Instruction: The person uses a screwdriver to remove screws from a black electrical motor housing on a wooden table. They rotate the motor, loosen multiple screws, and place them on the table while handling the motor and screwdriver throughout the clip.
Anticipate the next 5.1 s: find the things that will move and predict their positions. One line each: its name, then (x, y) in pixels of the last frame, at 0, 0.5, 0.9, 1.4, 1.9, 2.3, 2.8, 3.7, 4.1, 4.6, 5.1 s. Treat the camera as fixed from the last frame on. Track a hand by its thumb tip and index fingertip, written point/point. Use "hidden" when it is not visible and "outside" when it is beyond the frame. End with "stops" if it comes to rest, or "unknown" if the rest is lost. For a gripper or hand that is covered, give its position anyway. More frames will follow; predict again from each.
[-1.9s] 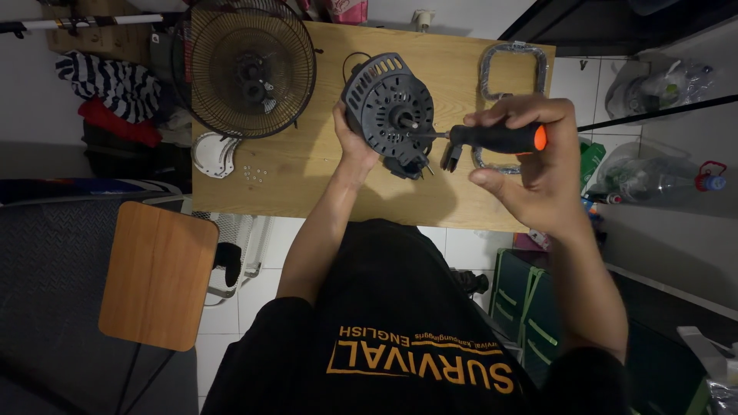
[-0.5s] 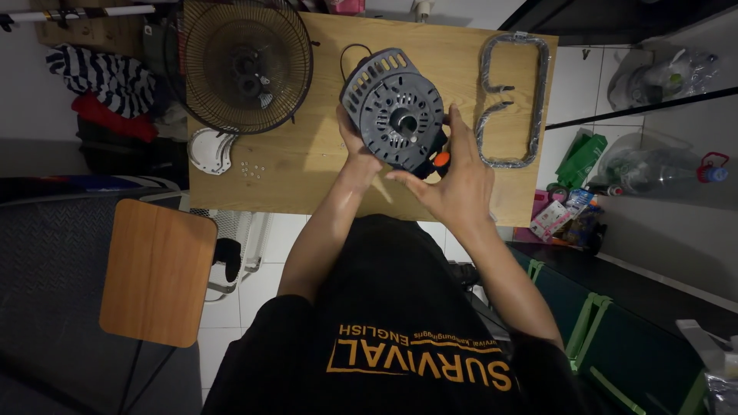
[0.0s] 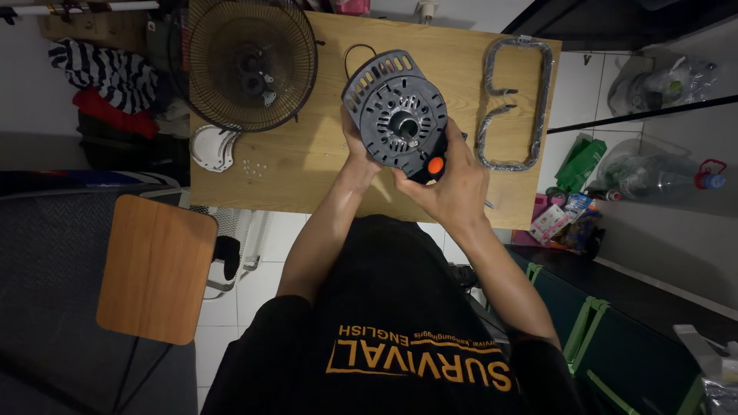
black fan motor housing: (397, 114) (386, 100) (395, 112) (403, 115) (408, 119) (412, 122) (409, 123) (407, 131) (413, 127) (425, 118) (436, 111)
black and orange screwdriver: (435, 166) (443, 192) (430, 193) (414, 203) (414, 208) (420, 210) (421, 213) (416, 215) (419, 213) (418, 201) (408, 194)
left hand: (345, 95)/(385, 84) (332, 90)/(369, 74) (343, 91)/(377, 86) (348, 86)/(387, 80) (351, 83)/(394, 78) (357, 80)/(399, 75) (357, 83)/(407, 63) (355, 90)/(406, 68) (359, 87)/(402, 80) (383, 161)/(385, 141) (429, 164)/(423, 156)
right hand: (394, 170)/(447, 113) (413, 182)/(431, 167) (406, 181)/(406, 183) (409, 184)/(395, 181) (413, 190)/(401, 184) (417, 191)/(401, 189) (417, 193)/(403, 191) (420, 201)/(412, 198) (420, 196)/(409, 193) (422, 182)/(412, 181) (416, 177)/(407, 179)

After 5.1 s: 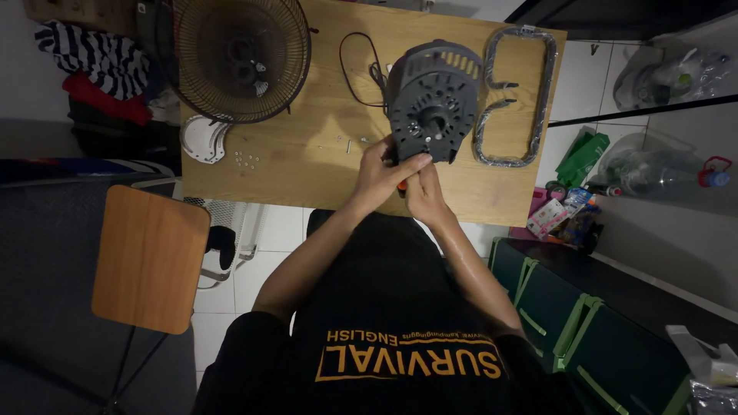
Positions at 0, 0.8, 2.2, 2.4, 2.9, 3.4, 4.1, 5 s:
black fan motor housing: (434, 101) (408, 89) (431, 110) (426, 112) (418, 113) (413, 113) (414, 114) (411, 120)
black and orange screwdriver: (402, 187) hidden hidden (440, 159) (427, 165) (417, 168) (433, 165) (452, 155)
left hand: (424, 158)/(419, 149) (402, 143)/(410, 138) (404, 176)/(399, 152) (394, 171)/(392, 148) (395, 164)/(388, 147) (393, 163)/(380, 152) stops
right hand: (411, 170)/(402, 172) (391, 165)/(403, 160) (464, 116)/(448, 89) (456, 118)/(447, 87) (444, 118)/(438, 90) (442, 112)/(429, 91) (469, 112)/(435, 95) (465, 88)/(454, 93)

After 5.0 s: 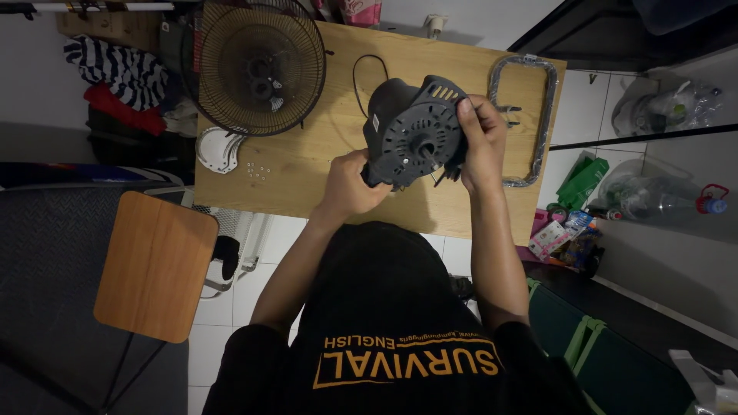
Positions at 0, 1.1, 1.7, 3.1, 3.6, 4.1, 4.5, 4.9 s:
black and orange screwdriver: (452, 167) (444, 161) (443, 165) (439, 172) stops
left hand: (392, 177)/(387, 159) (390, 167)/(379, 147) (385, 154)/(381, 135) (390, 161)/(387, 148) (389, 161)/(387, 124) (402, 160)/(395, 123) (396, 157)/(392, 126) (408, 173)/(396, 123)
right hand: (464, 105)/(454, 110) (467, 100)/(454, 106) (451, 110)/(442, 130) (457, 132)/(443, 144) stops

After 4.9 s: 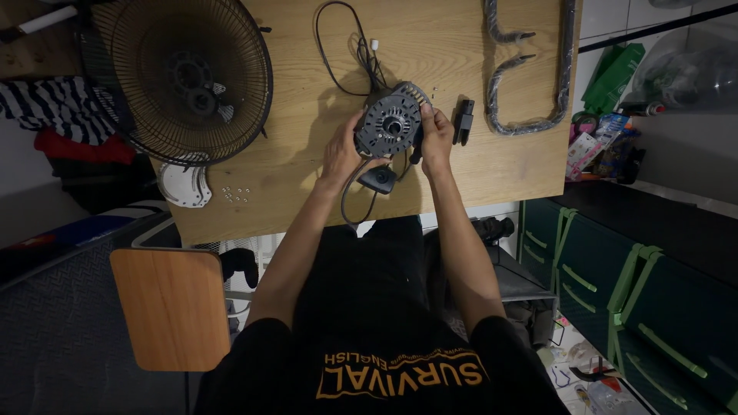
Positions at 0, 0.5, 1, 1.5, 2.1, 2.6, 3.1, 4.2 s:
black and orange screwdriver: (416, 153) (415, 153) (414, 153) (416, 152) (444, 148) (438, 138) (434, 132) (436, 142)
right hand: (427, 105)/(416, 114) (426, 106)/(415, 112) (424, 105)/(413, 114) (424, 104)/(414, 115) (443, 123)/(458, 105) (417, 120)/(431, 93) (410, 120)/(424, 89) (417, 136)/(427, 103)

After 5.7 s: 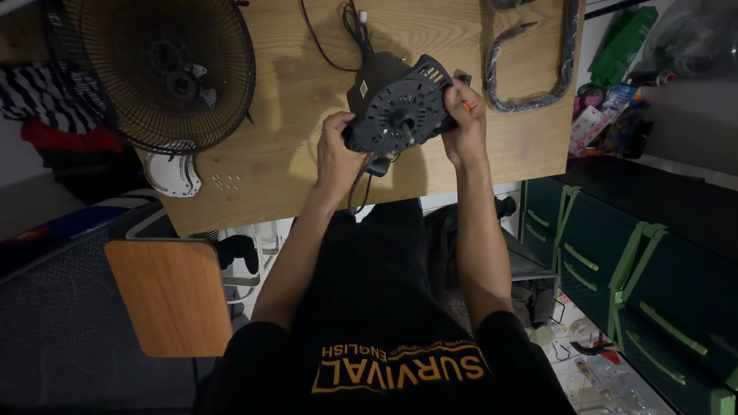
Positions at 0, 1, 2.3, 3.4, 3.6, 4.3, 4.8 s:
black fan motor housing: (398, 106) (402, 106) (413, 102) (409, 100) (410, 100) (406, 102) (403, 104)
black and orange screwdriver: (447, 123) (454, 126) (474, 203) (437, 171) (435, 171) (429, 157) (426, 147)
left hand: (388, 149)/(348, 113) (396, 156)/(354, 114) (393, 144)/(360, 108) stops
right hand: (453, 89)/(435, 82) (460, 88)/(441, 84) (558, 265)/(559, 261) (510, 211)/(480, 215) (505, 208)/(478, 214) (473, 185)/(462, 184) (443, 145)/(439, 152)

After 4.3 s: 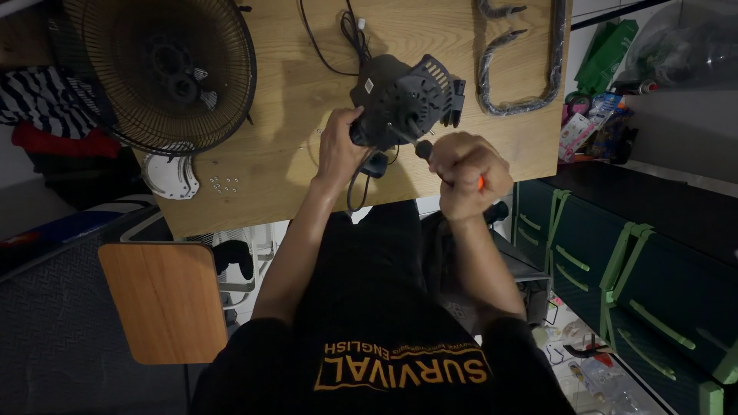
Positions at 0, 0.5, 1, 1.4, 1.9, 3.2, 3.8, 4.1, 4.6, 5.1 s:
black fan motor housing: (401, 103) (398, 106) (388, 102) stops
black and orange screwdriver: (427, 151) (422, 143) (411, 145) hidden hidden hidden hidden hidden hidden hidden
right hand: (470, 176)/(459, 178) (439, 140)/(435, 149) (395, 160)/(411, 136) (421, 155)/(410, 128) (394, 159)/(386, 125) (390, 135)/(398, 108) (396, 140)/(402, 114) (390, 136)/(404, 110) (397, 146)/(401, 126) (396, 142)/(400, 106)

